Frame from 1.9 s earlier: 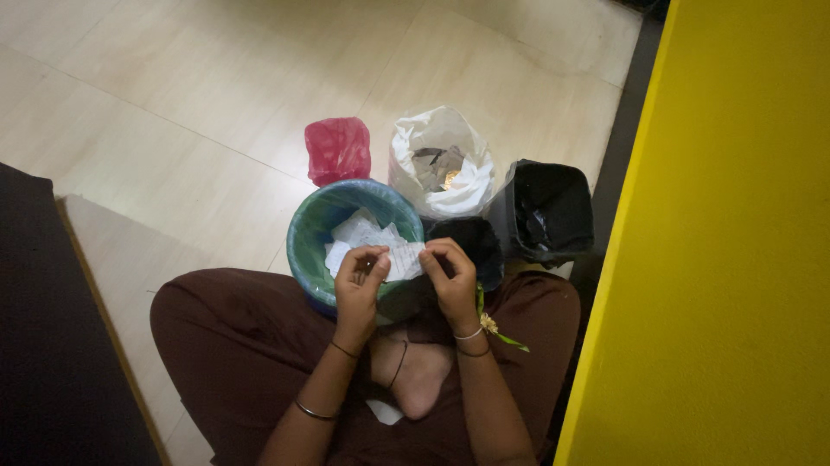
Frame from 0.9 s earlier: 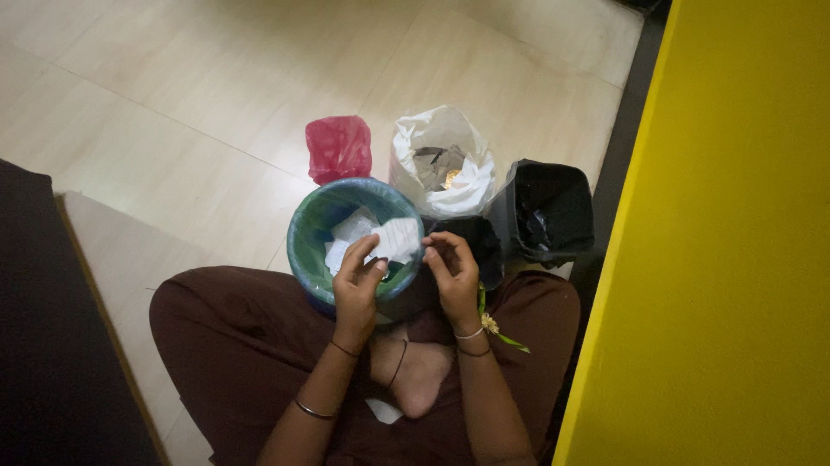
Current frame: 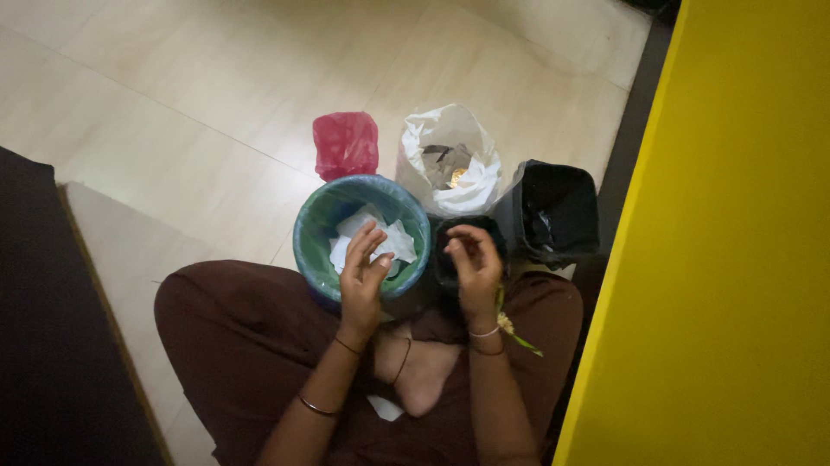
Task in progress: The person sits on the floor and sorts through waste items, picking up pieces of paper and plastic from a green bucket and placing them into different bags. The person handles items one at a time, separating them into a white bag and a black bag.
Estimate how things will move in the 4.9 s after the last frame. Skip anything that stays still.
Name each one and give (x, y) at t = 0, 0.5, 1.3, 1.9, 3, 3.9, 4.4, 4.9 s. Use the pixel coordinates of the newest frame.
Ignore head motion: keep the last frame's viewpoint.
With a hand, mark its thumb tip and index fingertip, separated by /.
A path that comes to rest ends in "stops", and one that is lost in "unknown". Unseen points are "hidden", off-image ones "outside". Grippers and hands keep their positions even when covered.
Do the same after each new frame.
gold foil wrapper: (458, 176) (458, 176) (435, 176) (426, 215) (404, 264) (393, 257) (395, 256) (404, 264)
left hand: (385, 261)/(380, 232) (380, 263)/(381, 237) (379, 261)/(383, 237) (385, 264)/(383, 239) (394, 273)/(398, 266) (388, 265)/(384, 254) (396, 278)/(393, 261) (393, 270)/(385, 262)
right hand: (452, 241)/(454, 230) (443, 157)/(443, 140) (447, 169)/(437, 144) (441, 221)/(443, 214) (424, 253)/(412, 248) (412, 259)/(416, 245) (421, 264)/(412, 254) (424, 259)/(421, 253)

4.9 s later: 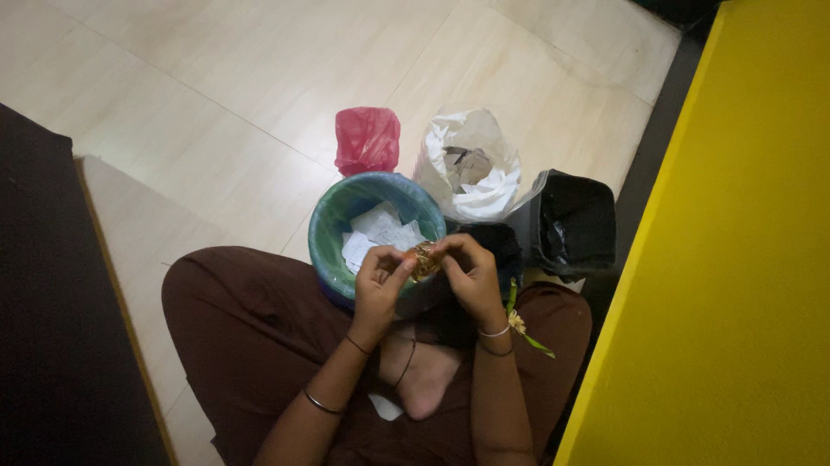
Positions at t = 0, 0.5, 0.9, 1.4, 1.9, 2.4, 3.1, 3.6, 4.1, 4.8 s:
gold foil wrapper: (423, 260) (420, 251) (414, 258) (420, 254) (417, 255) (419, 249) (418, 256) (444, 237) (447, 229) (474, 217)
right hand: (440, 257)/(438, 251) (441, 262)/(425, 238) (431, 259)/(433, 249) (444, 258)/(432, 252) (431, 255)/(435, 250) (435, 254)/(430, 240) (432, 254)/(438, 248) (459, 238)/(462, 237) (462, 242)/(464, 234) (492, 237)/(494, 231)

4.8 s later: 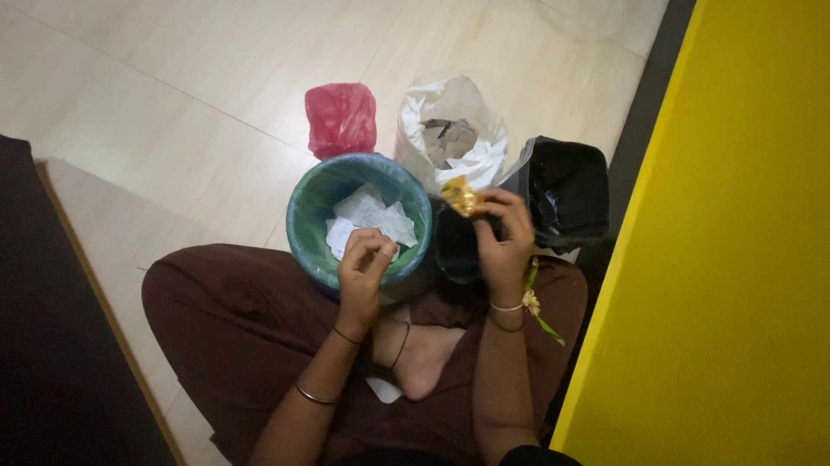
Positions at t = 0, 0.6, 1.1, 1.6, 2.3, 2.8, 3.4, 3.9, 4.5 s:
gold foil wrapper: (459, 195) (559, 207) stops
right hand: (478, 216)/(479, 209) (560, 214)/(567, 204) (452, 145)/(447, 129) (445, 153)/(428, 127) (437, 146)/(440, 141) (438, 143)/(433, 141) (445, 143)/(435, 138) (446, 145)/(440, 148) (444, 132)/(438, 131)

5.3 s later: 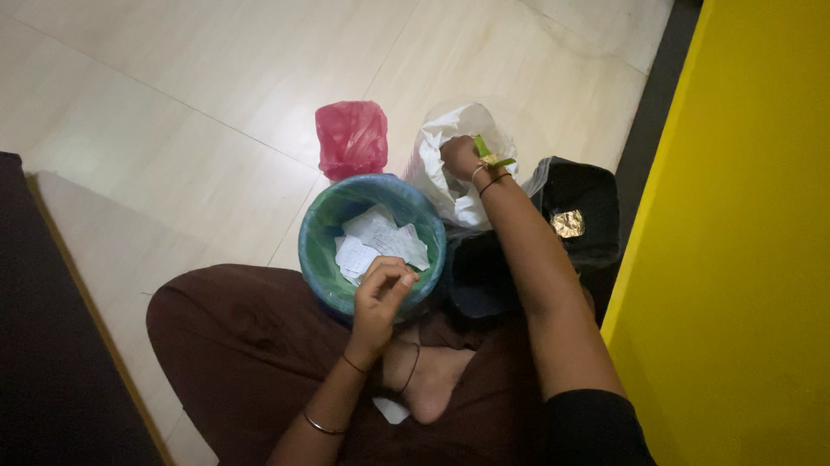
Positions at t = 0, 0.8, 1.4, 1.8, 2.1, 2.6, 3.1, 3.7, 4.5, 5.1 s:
black plastic scrap: hidden hidden (475, 188) (410, 268) (413, 273) (420, 269) (422, 284) (419, 280) (430, 291) (434, 294)
left hand: (410, 278)/(412, 280) (410, 277)/(412, 279) (412, 280)/(413, 283) (407, 280)/(413, 263) (421, 283)/(424, 275) (423, 285)/(418, 287) (403, 282)/(408, 262) (419, 287)/(408, 258) (420, 290)/(420, 272) (417, 292)/(418, 282)
right hand: (448, 158)/(450, 157) (445, 154)/(441, 154) (504, 204)/(495, 197) (438, 278)/(434, 257) (432, 279)/(434, 270) (439, 270)/(437, 272) (450, 280)/(441, 277) (435, 290)/(437, 270) (454, 284)/(445, 278) (447, 283)/(441, 279)

